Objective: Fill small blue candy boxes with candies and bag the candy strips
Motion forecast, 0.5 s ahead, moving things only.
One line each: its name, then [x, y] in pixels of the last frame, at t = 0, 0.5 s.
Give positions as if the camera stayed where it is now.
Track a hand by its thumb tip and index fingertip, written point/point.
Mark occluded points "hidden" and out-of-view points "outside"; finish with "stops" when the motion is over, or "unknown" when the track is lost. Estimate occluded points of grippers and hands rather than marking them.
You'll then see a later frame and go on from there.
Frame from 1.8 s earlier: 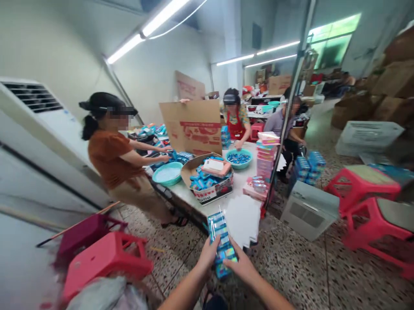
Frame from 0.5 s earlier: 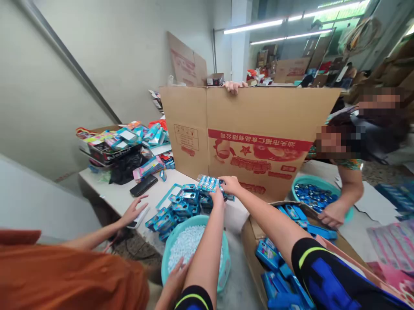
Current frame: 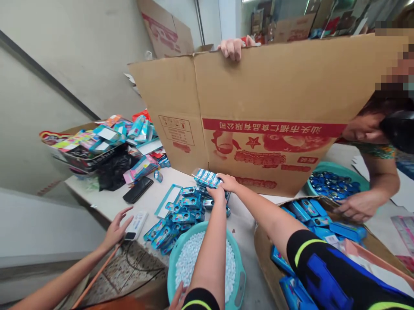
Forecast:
left hand: [134, 214]/[132, 211] [180, 207]/[183, 206]
right hand: [221, 185]/[215, 177] [229, 193]/[219, 187]

